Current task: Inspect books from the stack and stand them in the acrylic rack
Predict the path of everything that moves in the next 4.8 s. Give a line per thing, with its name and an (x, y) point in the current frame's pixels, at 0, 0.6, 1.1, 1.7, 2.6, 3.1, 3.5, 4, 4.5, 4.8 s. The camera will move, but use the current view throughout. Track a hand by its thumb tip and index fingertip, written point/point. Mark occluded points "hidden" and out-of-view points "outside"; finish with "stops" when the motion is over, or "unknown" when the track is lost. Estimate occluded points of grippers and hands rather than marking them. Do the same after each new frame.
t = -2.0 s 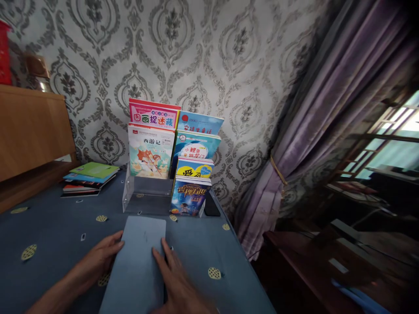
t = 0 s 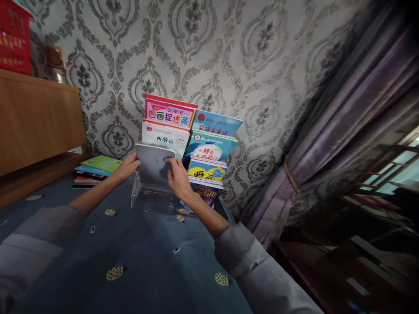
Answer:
gray-blue notebook: (155, 169) (156, 172) (155, 173) (155, 173) stops
green book with boy playing guitar on the cover: (103, 163) (103, 163) (103, 163) (103, 163) (103, 163) (103, 163) (106, 162) (97, 177) (82, 232) (84, 239)
left hand: (141, 163)/(145, 160) (140, 157)/(139, 160) (140, 157)/(138, 161) (138, 162)/(138, 161) (115, 186)/(116, 184) (116, 172)/(114, 169) (124, 166)/(123, 161) (88, 192)/(95, 187) (76, 229)/(84, 216) (92, 221)/(93, 209)
right hand: (172, 172)/(162, 162) (165, 176)/(163, 165) (165, 178)/(165, 165) (166, 183)/(167, 168) (168, 197)/(166, 179) (146, 259)/(141, 239) (146, 258)/(140, 245) (146, 256)/(139, 248) stops

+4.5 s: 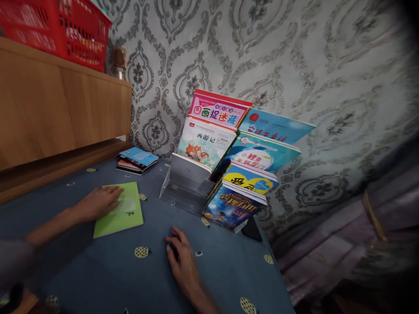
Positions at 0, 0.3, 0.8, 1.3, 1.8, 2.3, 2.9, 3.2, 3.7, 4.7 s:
green book with boy playing guitar on the cover: (120, 208) (120, 215) (159, 277) (163, 268) (166, 267) (176, 278) (182, 281) (181, 276) (180, 268) (182, 253)
left hand: (115, 203)/(121, 194) (126, 200)/(128, 190) (167, 242)/(172, 225) (149, 224)/(156, 227) (155, 228)/(158, 225) (174, 249)/(181, 232) (173, 292)/(190, 284) outside (138, 296)/(166, 286) (183, 270)/(181, 265)
right hand: (169, 247)/(164, 240) (170, 247)/(165, 239) (178, 247)/(175, 235) (153, 249)/(149, 233) (174, 245)/(176, 228) (187, 236)/(183, 220) (185, 237)/(180, 224) (182, 241)/(178, 227) (192, 242)/(189, 236) (195, 246)/(189, 252)

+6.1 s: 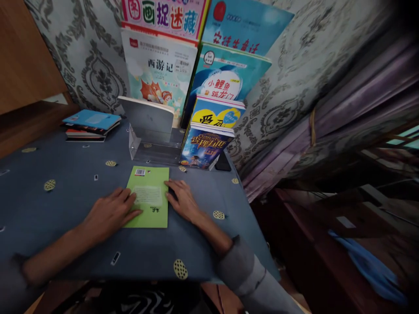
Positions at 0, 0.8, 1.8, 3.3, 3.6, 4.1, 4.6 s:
left hand: (140, 207)/(136, 201) (151, 226)/(158, 215) (142, 180)/(143, 171) (164, 191)/(173, 183) (163, 208)/(174, 200) (158, 233)/(174, 223) (117, 241)/(138, 226)
right hand: (166, 193)/(162, 184) (159, 206)/(161, 187) (154, 229)/(158, 189) (167, 202)/(169, 176) (173, 193)/(167, 180) (166, 203)/(162, 190) (159, 210)/(155, 195)

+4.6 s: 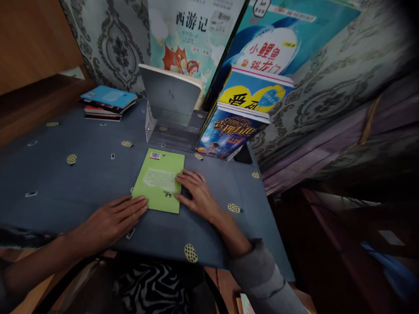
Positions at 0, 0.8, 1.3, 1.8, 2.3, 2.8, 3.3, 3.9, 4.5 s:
green book with boy playing guitar on the cover: (159, 178) (160, 181) (159, 228) (170, 170) (166, 177) (165, 179) (160, 185) stops
left hand: (132, 218)/(153, 208) (130, 217)/(143, 202) (125, 252)/(150, 249) (145, 166)/(153, 154) (151, 166)/(152, 153) (154, 166)/(156, 155) (158, 163)/(159, 154) (170, 167)/(172, 158) (181, 169)/(188, 163)
right hand: (173, 195)/(169, 180) (167, 167)/(163, 155) (167, 214)/(163, 190) unknown

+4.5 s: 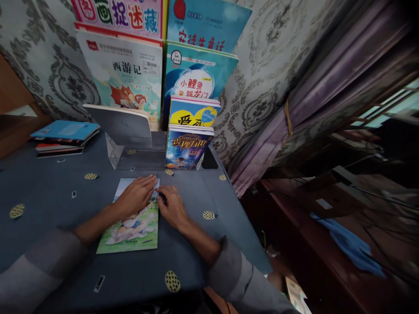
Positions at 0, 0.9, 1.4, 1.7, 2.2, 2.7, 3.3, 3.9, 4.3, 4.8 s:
left hand: (152, 190)/(159, 182) (152, 188)/(159, 181) (152, 189)/(158, 183) (152, 197)/(162, 194) (150, 256)/(163, 239) (148, 248)/(162, 237) (140, 248)/(159, 236) (146, 248)/(157, 239) (130, 251)/(145, 237) (107, 239)/(119, 221)
right hand: (158, 197)/(152, 191) (163, 186)/(161, 170) (164, 188)/(157, 175) (163, 188)/(156, 176) (160, 190)/(154, 182) (158, 212)/(150, 208) (159, 229)/(150, 227) (159, 231)/(150, 229) (156, 239)/(148, 237) (121, 257)/(113, 246)

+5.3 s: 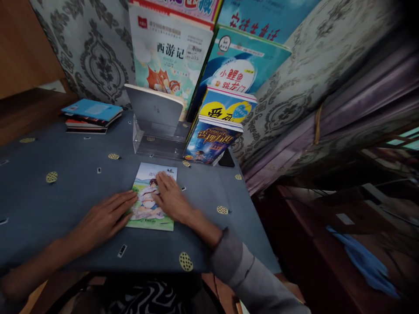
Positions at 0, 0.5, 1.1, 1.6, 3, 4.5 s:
left hand: (130, 215)/(141, 197) (144, 187)/(148, 172) (145, 178)/(149, 167) (143, 179)/(148, 168) (141, 177)/(145, 169) (130, 216)/(142, 195)
right hand: (150, 195)/(152, 176) (162, 186)/(167, 171) (161, 185)/(167, 170) (146, 222)/(152, 197) (153, 208)/(156, 188) (172, 184)/(173, 172)

